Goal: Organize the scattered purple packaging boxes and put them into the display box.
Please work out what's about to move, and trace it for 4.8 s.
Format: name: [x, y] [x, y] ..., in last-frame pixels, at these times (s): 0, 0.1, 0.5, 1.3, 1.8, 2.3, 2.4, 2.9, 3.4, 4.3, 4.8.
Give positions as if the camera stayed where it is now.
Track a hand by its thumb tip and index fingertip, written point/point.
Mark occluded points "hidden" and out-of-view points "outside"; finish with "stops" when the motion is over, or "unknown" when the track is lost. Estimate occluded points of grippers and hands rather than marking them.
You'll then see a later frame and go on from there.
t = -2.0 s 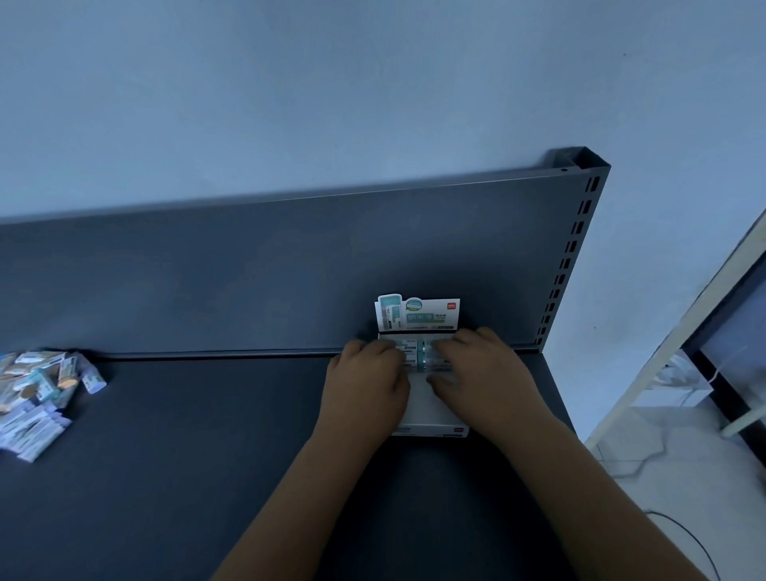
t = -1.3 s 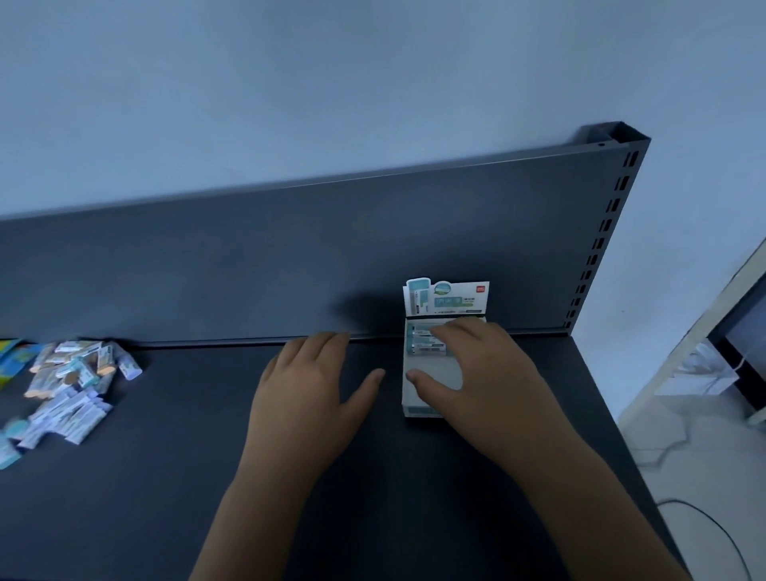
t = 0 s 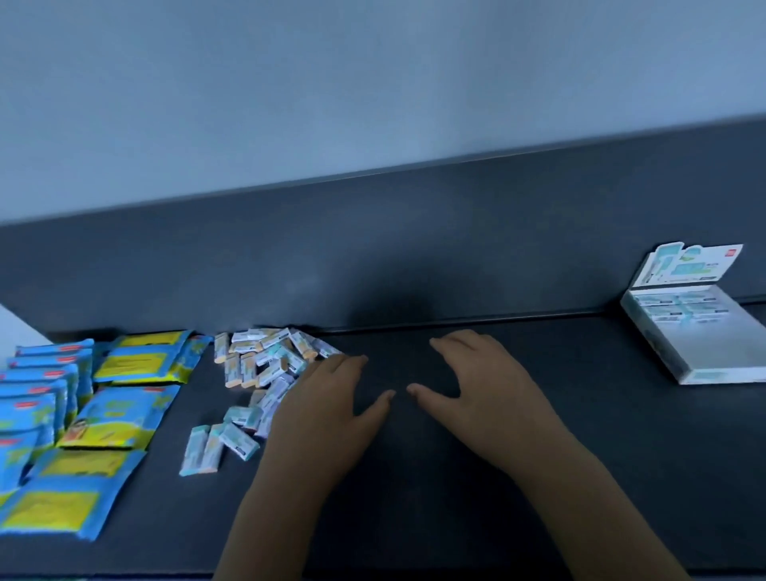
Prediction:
small green and white box: [243, 417] [243, 417] [243, 417] [236, 415] [267, 379] [268, 386] [266, 388] [262, 387] [336, 380] [598, 382] [707, 369]
small green and white box: [239, 441] [239, 441] [239, 441] [239, 441] [245, 445] [257, 444] [260, 445] [229, 412] [261, 382] [492, 381] [598, 352]
left hand: [391, 389]/[367, 351] [343, 387]/[329, 368] [226, 402]/[224, 389] [208, 441]/[216, 414] [223, 453]/[240, 416] [241, 448]/[252, 429] [244, 448]/[257, 428] [203, 427]/[214, 409] [241, 396]/[248, 378] [496, 398]/[496, 371] [622, 368]/[612, 341]
right hand: [410, 383]/[431, 338] [365, 378]/[392, 335] [268, 394]/[286, 379] [242, 419]/[245, 418] [275, 392]/[275, 375] [276, 399]/[272, 378] [273, 402]/[270, 378] [269, 398]/[262, 377] [344, 394]/[336, 369] [618, 399]/[603, 372] [740, 381]/[718, 356]

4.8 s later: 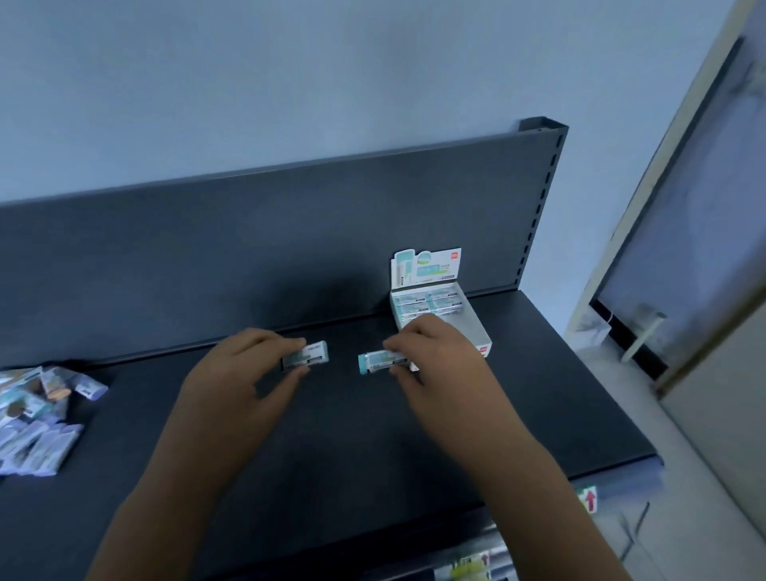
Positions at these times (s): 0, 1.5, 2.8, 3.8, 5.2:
small green and white box: [382, 361] [488, 315] [456, 279] [451, 284] hidden
small green and white box: [306, 356] [428, 317] [413, 293] [421, 291] hidden
left hand: [300, 370]/[300, 347] [432, 317]/[425, 312] [425, 319]/[413, 314] [423, 318]/[415, 295] [116, 444]/[104, 401]
right hand: [400, 367]/[387, 348] [501, 321]/[488, 304] [469, 284]/[463, 274] [460, 296]/[458, 287] [114, 430]/[161, 378]

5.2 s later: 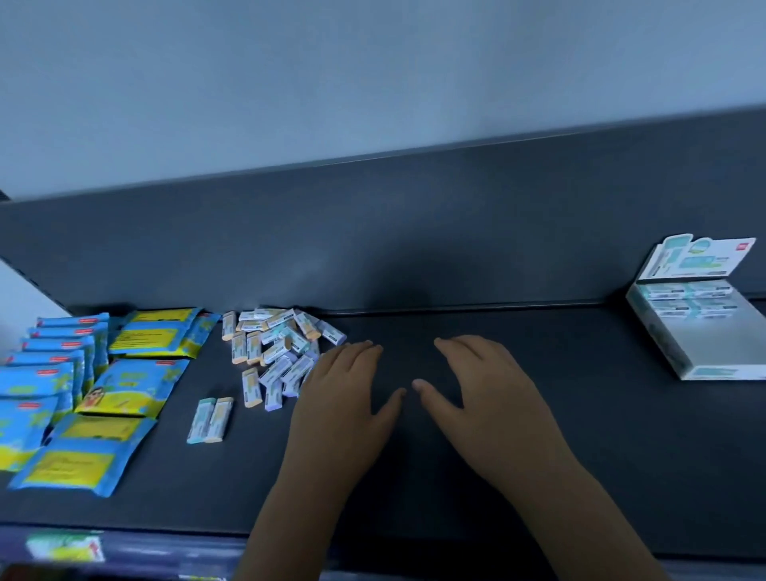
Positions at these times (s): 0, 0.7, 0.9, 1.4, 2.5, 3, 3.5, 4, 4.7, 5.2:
small purple and white box: hidden hidden hidden hidden [284, 327] [258, 336] [241, 359] [226, 368] [203, 382] [203, 382]
left hand: [399, 393]/[379, 351] [209, 387]/[212, 362] [210, 370]/[221, 349] [239, 352]/[263, 345] [276, 334]/[269, 328] [247, 343]/[250, 336] [228, 368]/[235, 351] [239, 402]/[263, 375] [165, 443]/[195, 414] [192, 430]/[185, 409]
right hand: [419, 381]/[439, 339] [255, 359]/[263, 340] [256, 366]/[257, 345] [262, 361]/[260, 348] [307, 356]/[296, 341] [310, 360]/[305, 358] [311, 371]/[306, 361] [315, 381]/[309, 360] [268, 382]/[289, 351] [296, 385]/[303, 357]

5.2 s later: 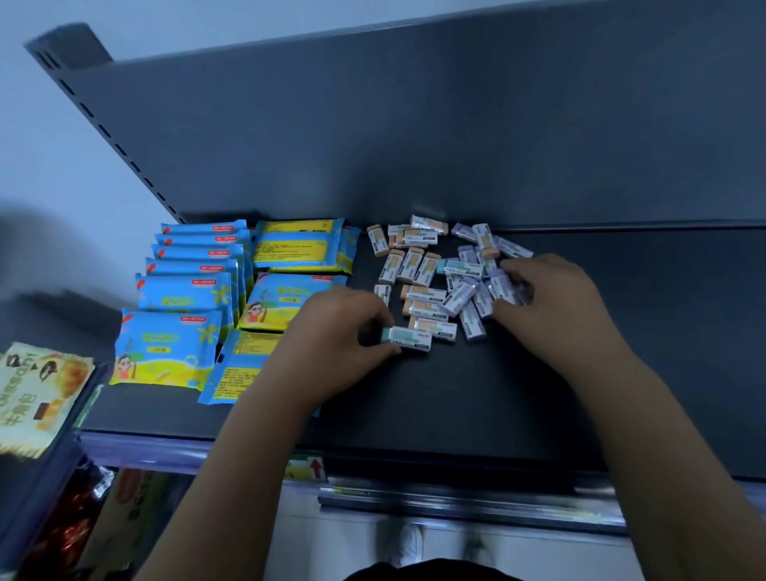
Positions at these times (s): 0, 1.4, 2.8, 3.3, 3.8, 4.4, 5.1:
small green and white box: [407, 338] [432, 355] [490, 282] [746, 283] outside outside outside
small green and white box: [460, 268] [460, 268] [579, 290] outside outside outside outside
left hand: [398, 349]/[388, 327] [444, 367]/[441, 345] [485, 289]/[490, 272] [735, 301]/[744, 278] outside outside outside
right hand: [502, 304]/[501, 274] [501, 272]/[498, 252] [579, 306]/[571, 282] outside outside outside outside

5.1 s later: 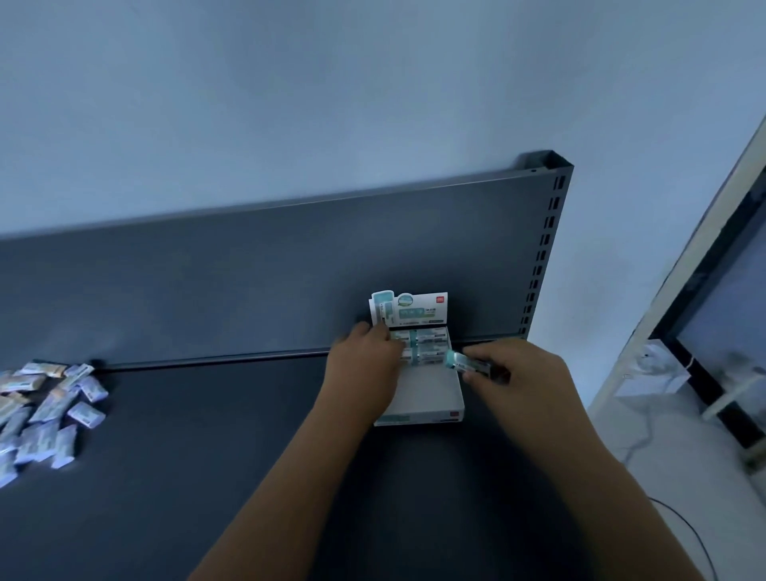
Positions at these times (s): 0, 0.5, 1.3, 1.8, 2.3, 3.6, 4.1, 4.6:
small green and white box: [400, 351] [400, 351] [397, 350] [397, 357] [368, 364] hidden hidden hidden
small green and white box: [468, 363] [443, 350] [426, 347] [430, 354] [399, 363] hidden hidden hidden
small purple and white box: outside outside outside outside outside outside outside [12, 430]
left hand: [383, 372]/[388, 366] [372, 378]/[381, 373] [397, 384]/[391, 378] [389, 366]/[383, 349] [257, 411]/[241, 383] outside outside outside
right hand: [467, 376]/[460, 355] [451, 361]/[444, 343] [433, 364]/[436, 361] [426, 371]/[432, 339] [279, 403]/[313, 345] outside outside [10, 440]/[24, 420]

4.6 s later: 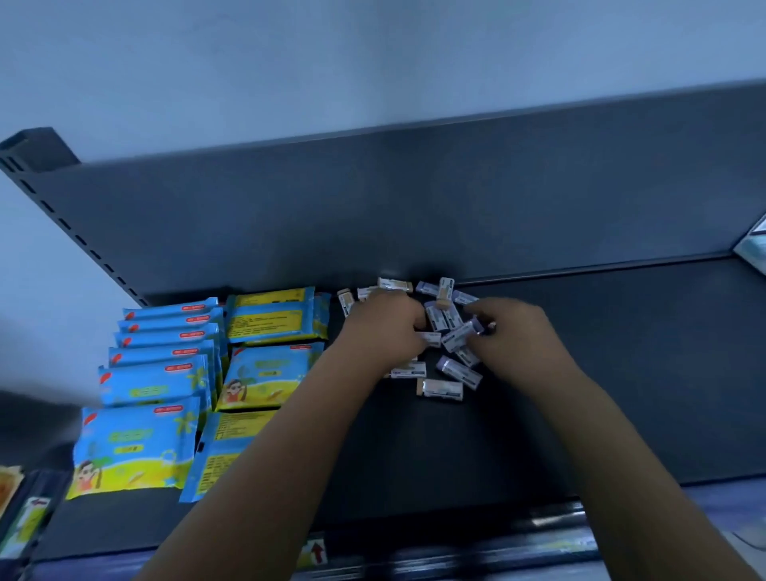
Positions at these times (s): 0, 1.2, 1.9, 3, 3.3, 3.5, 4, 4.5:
small purple and white box: [425, 339] [424, 335] [441, 325] [740, 294] outside outside outside outside
small purple and white box: [462, 334] [461, 318] [505, 317] outside outside outside outside outside
left hand: [417, 340]/[406, 340] [428, 340]/[419, 337] [443, 332]/[446, 314] outside/[761, 281] outside outside outside outside
right hand: [479, 341]/[468, 324] [470, 331]/[481, 337] [519, 325]/[511, 307] outside outside outside outside outside

